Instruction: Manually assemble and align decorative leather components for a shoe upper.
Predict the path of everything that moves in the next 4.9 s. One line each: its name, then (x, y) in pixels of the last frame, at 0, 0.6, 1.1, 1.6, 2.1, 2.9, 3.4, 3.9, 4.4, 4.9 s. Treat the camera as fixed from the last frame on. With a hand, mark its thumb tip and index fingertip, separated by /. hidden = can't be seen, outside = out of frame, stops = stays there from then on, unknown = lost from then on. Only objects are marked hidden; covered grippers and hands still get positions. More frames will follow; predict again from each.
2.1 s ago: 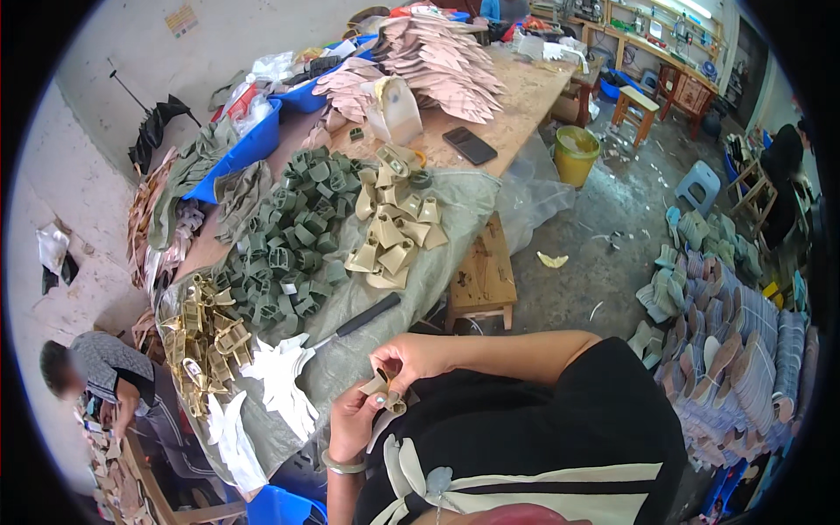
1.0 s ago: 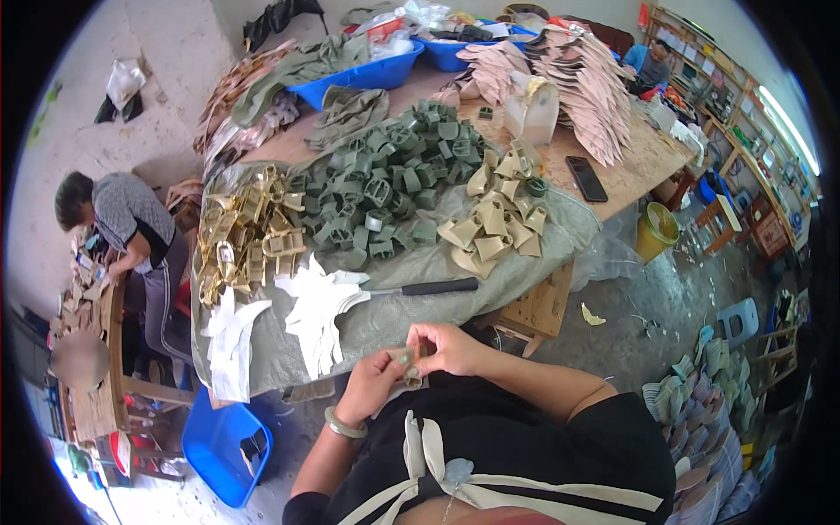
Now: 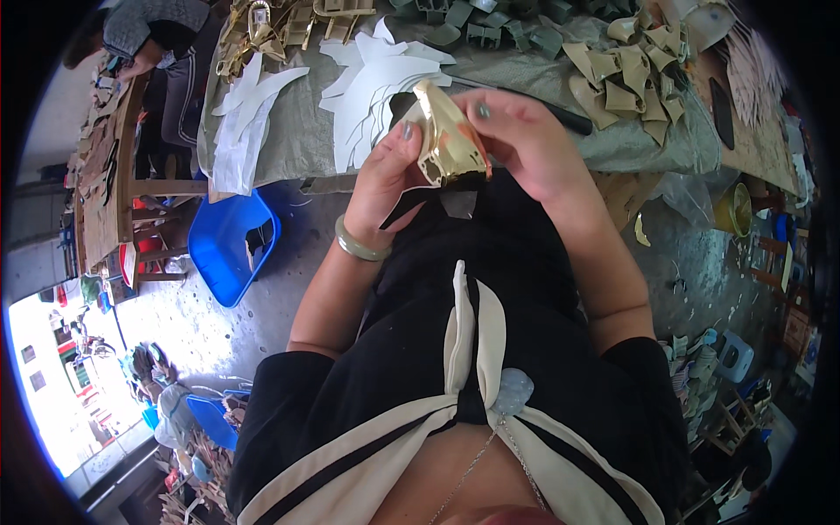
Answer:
beige plastic heel block: (427, 131) (415, 145) (417, 151) (447, 140) (483, 90) (482, 97) (480, 103) (491, 117) (489, 138) (442, 223)
shiny gold leather heel cover: (448, 138) (434, 147) (434, 143) (473, 128) (440, 120) (434, 119) (445, 110) (462, 119) (462, 135) (422, 223)
left hand: (407, 122)/(450, 114) (397, 140)/(423, 124) (394, 143)/(419, 125) (422, 120)/(441, 119) (459, 166)/(429, 92) (457, 137)/(444, 120) (450, 124)/(431, 111) (464, 133)/(460, 112) (462, 132)/(469, 126) (469, 131)/(461, 163)
right hand: (468, 111)/(459, 127) (457, 132)/(454, 144) (446, 153)/(449, 146) (470, 132)/(459, 134) (515, 80)/(486, 78) (513, 80)/(488, 77) (510, 88)/(487, 88) (513, 103)/(487, 95) (508, 124)/(484, 119) (455, 213)/(444, 210)

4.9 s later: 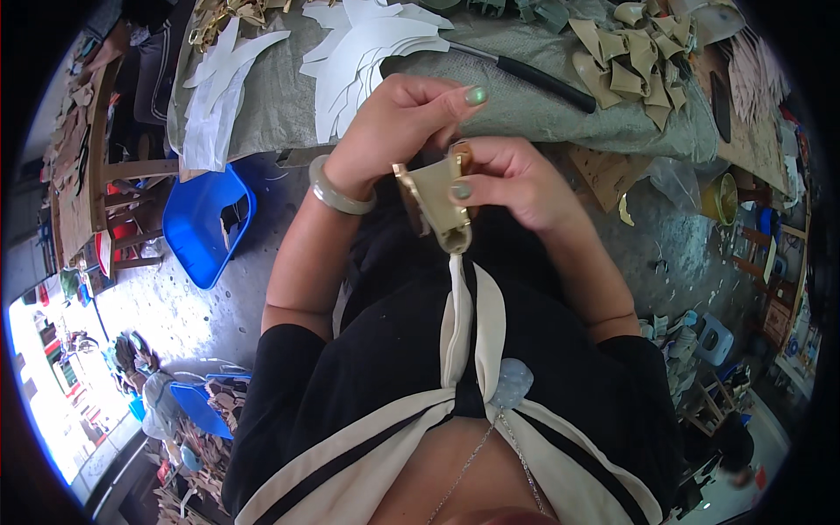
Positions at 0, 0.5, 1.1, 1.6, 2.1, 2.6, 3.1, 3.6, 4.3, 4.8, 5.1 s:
beige plastic heel block: (440, 199) (459, 145) (469, 128) (472, 107) (470, 104) (460, 94) (463, 102) (469, 112) (481, 157) (478, 148) (484, 161)
shiny gold leather heel cover: (417, 199) (483, 128) (494, 119) (495, 101) (492, 99) (481, 89) (489, 93) (479, 113) (501, 159) (482, 148) (495, 171)
left hand: (474, 100)/(462, 135) (460, 142)/(448, 121) (460, 142)/(463, 106) (475, 127)/(463, 90) (472, 116)/(456, 83) (456, 101)/(446, 79) (443, 93)/(452, 78) (484, 146)/(451, 72) (472, 144)/(490, 146) (467, 121)/(482, 109) (471, 128)/(497, 123)
right hand: (455, 189)/(442, 185) (478, 143)/(468, 137) (490, 127)/(478, 123) (494, 98)/(480, 105) (490, 94)/(476, 99) (467, 153)/(464, 90) (488, 104)/(472, 97) (483, 127)/(488, 122) (490, 62)/(457, 102) (494, 110)/(454, 97) (489, 98)/(454, 105)

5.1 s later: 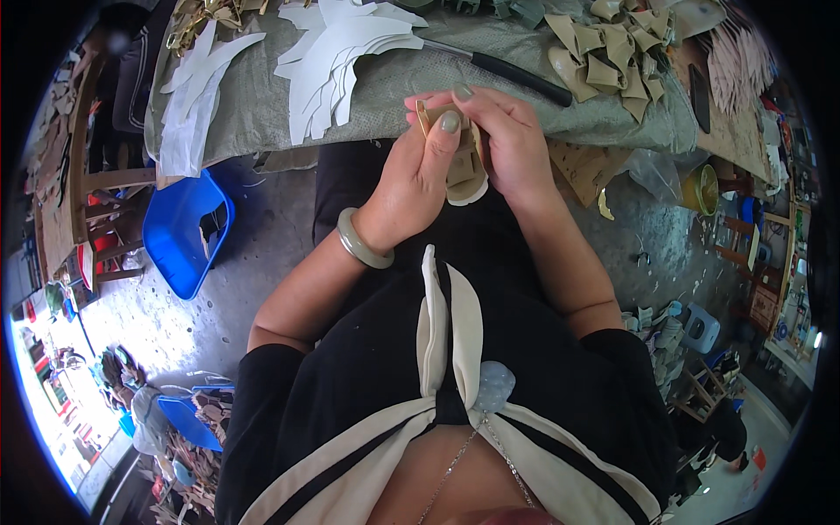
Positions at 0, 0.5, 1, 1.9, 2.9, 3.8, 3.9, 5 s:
beige plastic heel block: (461, 155) (398, 112) (452, 152) (483, 188) (459, 162) (462, 181) (459, 183) outside
shiny gold leather heel cover: (472, 164) (412, 105) (446, 134) (478, 174) (473, 155) (473, 188) (470, 188) outside
left hand: (446, 121)/(473, 116) (420, 127)/(404, 88) (448, 125)/(478, 149) (492, 181)/(503, 221) (437, 110)/(475, 138) (449, 123)/(478, 162) (447, 129)/(478, 161) outside
right hand: (465, 91)/(429, 99) (453, 114)/(434, 98) (481, 105)/(461, 79) (485, 243)/(440, 113) (468, 145)/(440, 115) (474, 128)/(436, 115) (470, 131)/(436, 119) (471, 103)/(465, 76)

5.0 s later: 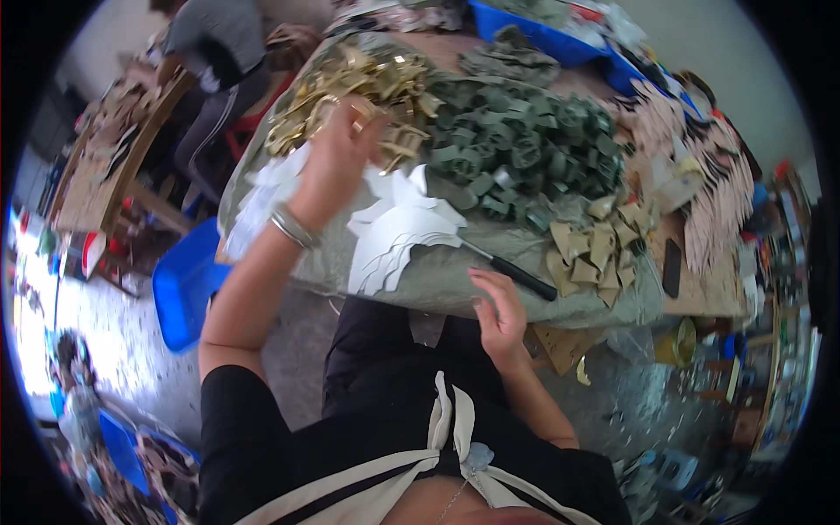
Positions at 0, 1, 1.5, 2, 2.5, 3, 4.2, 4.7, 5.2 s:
white-backed curved leather heel cover: (404, 236) (404, 236) (408, 223) (397, 249) (426, 278) (468, 309) (468, 332) (475, 315) (541, 311)
beige plastic heel block: hidden hidden hidden (564, 239) (564, 239) (564, 239) (574, 210) (584, 215) (587, 225)
left hand: (380, 122)/(372, 119) (358, 67)/(370, 51) (394, 236)/(392, 206) (376, 234)/(384, 221) (414, 270)/(416, 263) (458, 298)/(478, 268) (458, 312)/(480, 312) (483, 314)/(502, 315) (552, 297)/(557, 292)
right hand: (476, 299)/(476, 280) (483, 310)/(480, 297) (431, 230)/(436, 208) (408, 258)/(406, 253) (429, 295)/(435, 270) (467, 327)/(452, 325) (570, 234)/(579, 208) (577, 230)/(597, 213) (575, 237)/(590, 218)

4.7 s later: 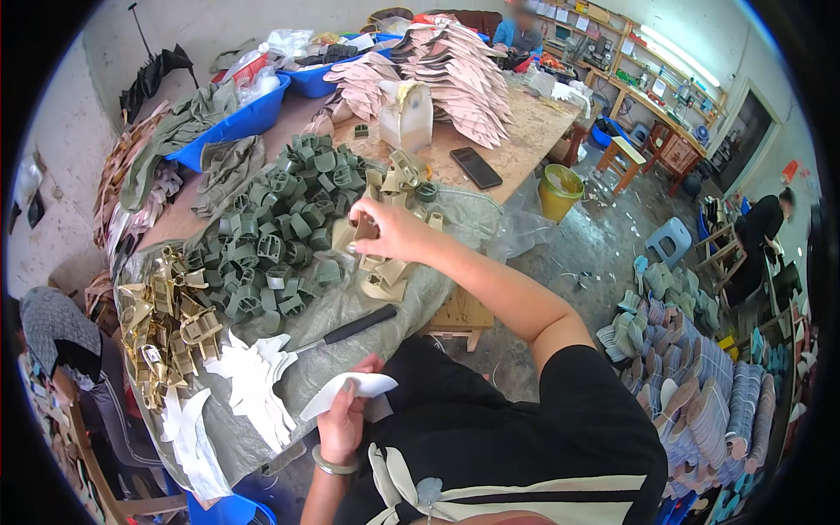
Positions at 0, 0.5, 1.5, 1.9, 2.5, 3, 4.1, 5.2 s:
white-backed curved leather heel cover: (346, 388) (391, 333) (354, 304) (369, 339) (406, 362) (411, 366) (414, 370) (420, 369)
beige plastic heel block: (350, 235) (365, 235) (388, 186) (450, 289) (456, 309) (488, 302) (484, 298) (506, 283)
left hand: (349, 384)/(368, 365) (389, 314)/(390, 306) (343, 300)/(348, 279) (346, 335)/(359, 315) (384, 356)/(403, 337) (391, 359)/(408, 340) (396, 363)/(411, 344) (399, 360)/(416, 342)
right hand: (356, 250)/(358, 221) (364, 254)/(363, 226) (399, 165)/(399, 160) (467, 259)/(452, 265) (475, 320)/(471, 292) (504, 317)/(507, 298) (502, 315)/(498, 291) (525, 301)/(528, 272)

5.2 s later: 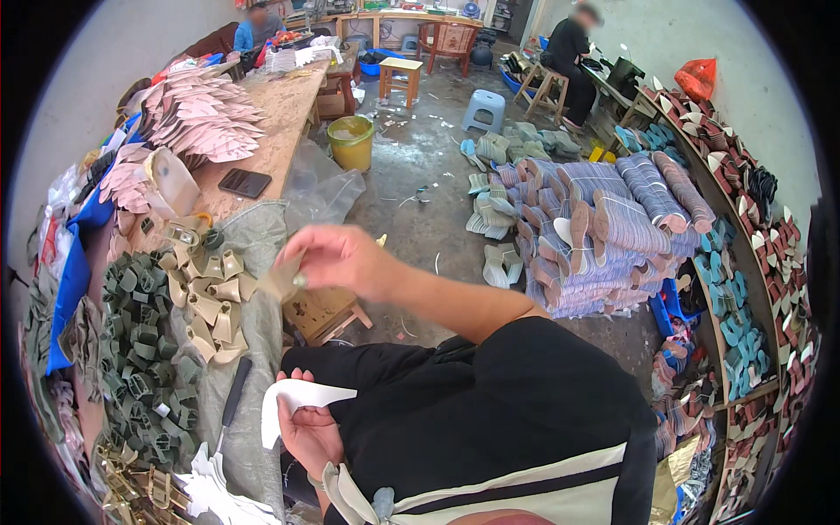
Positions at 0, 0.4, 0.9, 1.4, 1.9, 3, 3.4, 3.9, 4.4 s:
white-backed curved leather heel cover: (297, 395) (292, 402) (299, 400) (270, 423) (261, 455) (255, 450) (248, 443) (245, 445) (251, 442)
beige plastic heel block: (281, 278) (570, 50) (373, 168) (202, 91) (197, 252) (197, 288) (197, 288) (197, 288) hidden
left hand: (276, 401)/(278, 375) (275, 405)/(279, 378) (285, 401)/(293, 375) (271, 415)/(285, 398) (253, 455)/(267, 453) (248, 448)/(259, 443) (236, 448)/(247, 442) (236, 441)/(248, 437) (236, 448)/(255, 445)
right hand: (304, 281)/(286, 256) (573, 50)/(577, 45) (389, 162)/(370, 155) (239, 86)/(213, 77) (197, 235)/(183, 237) (142, 195)/(116, 186) (129, 186)/(120, 180) (172, 239)/(166, 240) (199, 279)/(181, 284)

